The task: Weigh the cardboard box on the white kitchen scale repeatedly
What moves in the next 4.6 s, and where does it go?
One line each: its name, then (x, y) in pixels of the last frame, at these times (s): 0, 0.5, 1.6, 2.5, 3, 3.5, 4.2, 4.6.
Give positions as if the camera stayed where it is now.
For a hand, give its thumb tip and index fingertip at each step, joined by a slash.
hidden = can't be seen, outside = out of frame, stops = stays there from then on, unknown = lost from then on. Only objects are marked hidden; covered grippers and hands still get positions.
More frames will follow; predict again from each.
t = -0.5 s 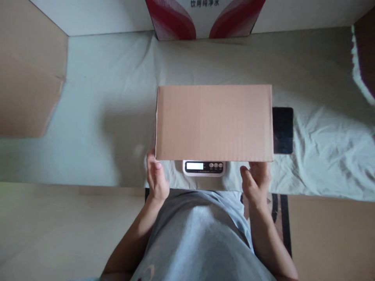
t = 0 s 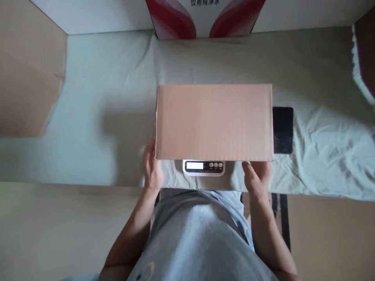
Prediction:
brown cardboard box: (214, 123) (225, 89) (212, 79) (215, 102) (213, 122) (214, 123) (227, 57) (212, 78)
left hand: (157, 152)/(158, 138) (146, 148)/(157, 125) (169, 120)/(167, 110) (169, 157)/(165, 137) (168, 166)/(157, 143) (166, 162)/(156, 141) (158, 114)/(150, 87) (164, 105)/(162, 92)
right hand: (242, 161)/(247, 149) (252, 153)/(264, 136) (235, 128)/(241, 108) (243, 159)/(253, 139) (239, 164)/(248, 149) (244, 163)/(253, 149) (270, 125)/(284, 91) (247, 112)/(250, 93)

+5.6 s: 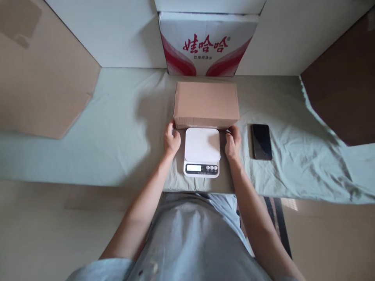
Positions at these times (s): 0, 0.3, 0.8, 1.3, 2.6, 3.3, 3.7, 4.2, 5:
brown cardboard box: (207, 104) (206, 104) (207, 104) (208, 104) (214, 86) (209, 132) (210, 132) (210, 131) (209, 97)
left hand: (176, 132)/(176, 121) (176, 131)/(175, 120) (177, 130)/(176, 118) (177, 130)/(177, 119) (164, 110)/(171, 100) (163, 147)/(166, 138) (168, 151)/(167, 143) unknown
right hand: (227, 134)/(226, 125) (227, 133)/(225, 125) (226, 134)/(225, 126) (226, 134)/(225, 126) (261, 109)/(242, 103) (253, 149)/(241, 142) (233, 155)/(230, 154) (251, 156)/(245, 145) (242, 119)/(234, 113)

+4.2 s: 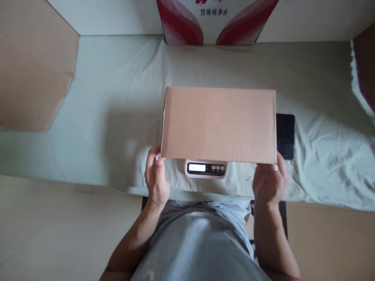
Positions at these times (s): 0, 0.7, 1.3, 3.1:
brown cardboard box: (220, 125) (223, 76) (219, 84) (219, 125)
right hand: (275, 164)/(268, 148) (268, 111)/(256, 100) (259, 120)/(250, 111) (266, 161)/(259, 148)

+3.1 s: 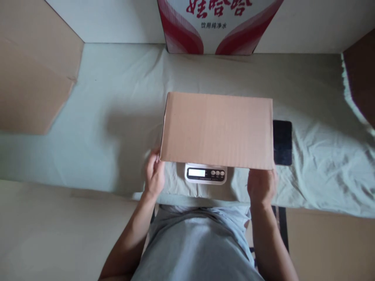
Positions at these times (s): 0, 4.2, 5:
brown cardboard box: (219, 130) (222, 126) (218, 89)
right hand: (265, 167)/(258, 153) (249, 168)/(250, 156) (237, 129)/(240, 118)

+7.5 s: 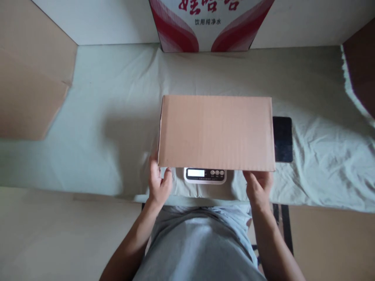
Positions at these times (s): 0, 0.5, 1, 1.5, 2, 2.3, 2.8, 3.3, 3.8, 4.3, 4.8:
brown cardboard box: (217, 133) (228, 110) (219, 77) (214, 87) (215, 83) (228, 86) (218, 126) (219, 125) (221, 123) (223, 117) (224, 70)
left hand: (170, 167)/(159, 150) (176, 160)/(166, 136) (179, 121)/(173, 101) (175, 132)/(169, 110) (178, 118)/(175, 101) (174, 138)/(161, 109) (175, 165)/(170, 147) (171, 153)/(163, 136) (169, 160)/(173, 146) (173, 168)/(169, 142) (178, 127)/(170, 99)
right hand: (244, 169)/(248, 159) (257, 167)/(272, 150) (244, 131)/(254, 109) (238, 135)/(244, 116) (236, 126)/(241, 107) (247, 143)/(260, 128) (241, 171)/(252, 153) (241, 164)/(240, 155) (241, 167)/(244, 169) (250, 169)/(255, 156) (244, 138)/(257, 111)

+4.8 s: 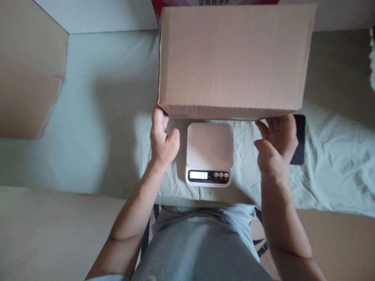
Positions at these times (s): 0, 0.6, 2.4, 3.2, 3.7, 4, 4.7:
brown cardboard box: (234, 61) (219, 83) (226, 128) (227, 125) (238, 111) (242, 69) (220, 81)
left hand: (179, 127)/(171, 96) (176, 130)/(166, 109) (173, 169)/(167, 144) (171, 156)/(158, 137) (176, 166)/(165, 136) (179, 129)/(169, 98) (177, 128)/(170, 107)
right hand: (254, 140)/(271, 110) (244, 141)/(255, 113) (251, 177)/(265, 154) (248, 170)/(246, 169) (263, 174)/(277, 159) (264, 139)/(277, 118) (243, 135)/(252, 112)

